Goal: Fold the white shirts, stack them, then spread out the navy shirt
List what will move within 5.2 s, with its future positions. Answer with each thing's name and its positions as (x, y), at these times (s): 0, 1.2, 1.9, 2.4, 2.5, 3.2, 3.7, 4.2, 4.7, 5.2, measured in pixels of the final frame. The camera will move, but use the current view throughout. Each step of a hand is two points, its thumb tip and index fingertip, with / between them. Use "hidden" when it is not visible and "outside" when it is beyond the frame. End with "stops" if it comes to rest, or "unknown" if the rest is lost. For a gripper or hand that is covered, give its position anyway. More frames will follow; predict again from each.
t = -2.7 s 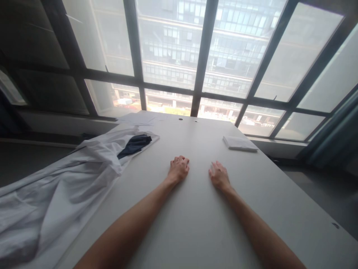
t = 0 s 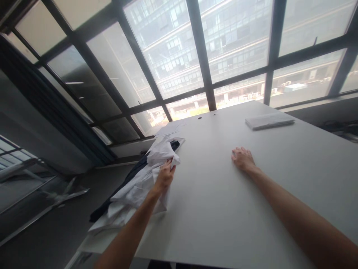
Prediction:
white button-up shirt: (154, 178) (209, 184) (205, 183) (213, 178) (212, 178) (224, 167) (229, 167) stops
left hand: (174, 166)/(176, 160) (194, 156)/(195, 152) (191, 152)/(190, 147) (195, 153)/(195, 149) (195, 154)/(196, 149) (214, 167)/(214, 156) (211, 165)/(213, 165) (195, 161)/(196, 162) (202, 160)/(204, 155) (207, 164)/(208, 157)
right hand: (233, 156)/(233, 152) (237, 148)/(235, 153) (199, 152)/(203, 158) (231, 139)/(234, 141) (228, 146)/(230, 144) (235, 156)/(235, 149) (243, 152)/(241, 148) (244, 153)/(241, 151) stops

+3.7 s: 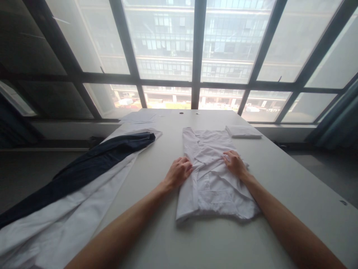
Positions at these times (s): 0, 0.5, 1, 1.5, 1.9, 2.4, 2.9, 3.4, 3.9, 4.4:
white button-up shirt: (211, 173) (209, 173) (210, 173) (209, 173) (207, 172) (207, 174) (201, 176) (201, 175) (206, 173) (202, 170)
left hand: (191, 169)/(193, 169) (172, 162)/(174, 163) (182, 162)/(185, 157) (187, 167)/(189, 159) (175, 158)/(176, 158) (180, 151)/(181, 150) (174, 136)/(172, 132) (185, 138)/(185, 134) (202, 155)/(208, 153) unknown

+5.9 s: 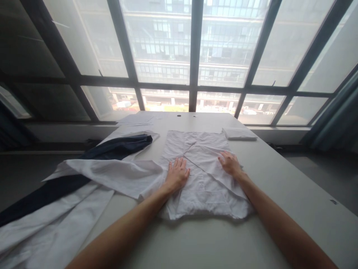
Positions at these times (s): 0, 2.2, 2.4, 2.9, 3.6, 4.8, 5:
white button-up shirt: (201, 172) (204, 171) (205, 171) (202, 172) (204, 178) stops
left hand: (188, 169)/(186, 161) (189, 169)/(189, 161) (190, 168)/(190, 164) (182, 198)/(183, 193) (191, 214)/(194, 213) (195, 156)/(198, 153) (189, 155)/(194, 154)
right hand: (219, 158)/(220, 153) (258, 169)/(257, 164) (247, 172)/(243, 167) (221, 199)/(215, 188) (233, 235)/(222, 231) (214, 158)/(213, 156) (235, 154)/(233, 152)

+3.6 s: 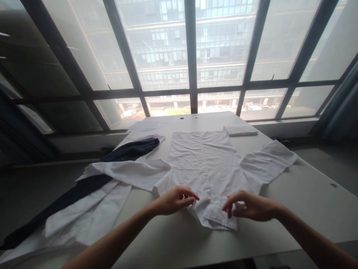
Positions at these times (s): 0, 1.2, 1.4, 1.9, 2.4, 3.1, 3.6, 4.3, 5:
left hand: (196, 197)/(199, 198) (197, 152)/(200, 150) (193, 152)/(197, 151) (160, 147)/(163, 144) (199, 155)/(203, 154) (196, 155)/(200, 153) (196, 155)/(200, 153) (193, 153)/(199, 152) (199, 156)/(207, 157)
right hand: (232, 212)/(223, 210) (215, 153)/(214, 151) (235, 148)/(233, 146) (242, 146)/(240, 144) (212, 156)/(208, 155) (252, 157)/(245, 156) (234, 167)/(225, 165) (241, 164)/(230, 160) (241, 167)/(230, 164)

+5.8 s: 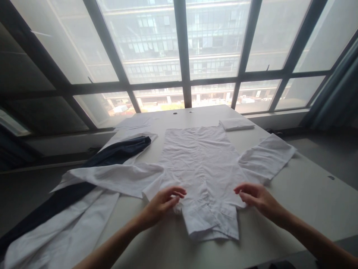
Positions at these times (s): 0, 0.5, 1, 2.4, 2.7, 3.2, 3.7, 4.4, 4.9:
white button-up shirt: (201, 172) (201, 171) (201, 171) (203, 170) (200, 169) (202, 170) (201, 173) (203, 178) (203, 180)
left hand: (180, 197)/(185, 194) (186, 221)/(196, 218) (179, 224)/(193, 210) (161, 153)/(165, 148) (161, 146)/(165, 141) (171, 138)/(177, 138) (187, 144)/(185, 144) (186, 146)/(186, 146) (187, 138)/(188, 140)
right hand: (239, 194)/(235, 193) (237, 209)/(238, 216) (243, 221)/(238, 222) (243, 143)/(238, 140) (243, 141)/(235, 140) (242, 142)/(234, 140) (217, 148)/(214, 148) (208, 151)/(205, 152) (199, 131)/(199, 132)

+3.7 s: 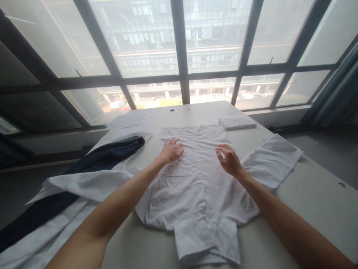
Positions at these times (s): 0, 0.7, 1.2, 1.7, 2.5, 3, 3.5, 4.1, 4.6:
white button-up shirt: (199, 177) (200, 183) (201, 183) (201, 184) (199, 181) (202, 187) stops
left hand: (184, 146)/(182, 146) (183, 148)/(183, 148) (183, 139)/(185, 141) (184, 142)/(186, 141) (187, 143)/(190, 139) (159, 125)/(161, 125) (194, 139)/(195, 134) stops
right hand: (216, 152)/(214, 151) (207, 155)/(203, 154) (197, 131)/(197, 132) (189, 129)/(191, 126) (201, 121)/(193, 123) (199, 127)/(191, 130) (210, 125)/(201, 134) (220, 119)/(213, 121) (208, 122)/(200, 125)

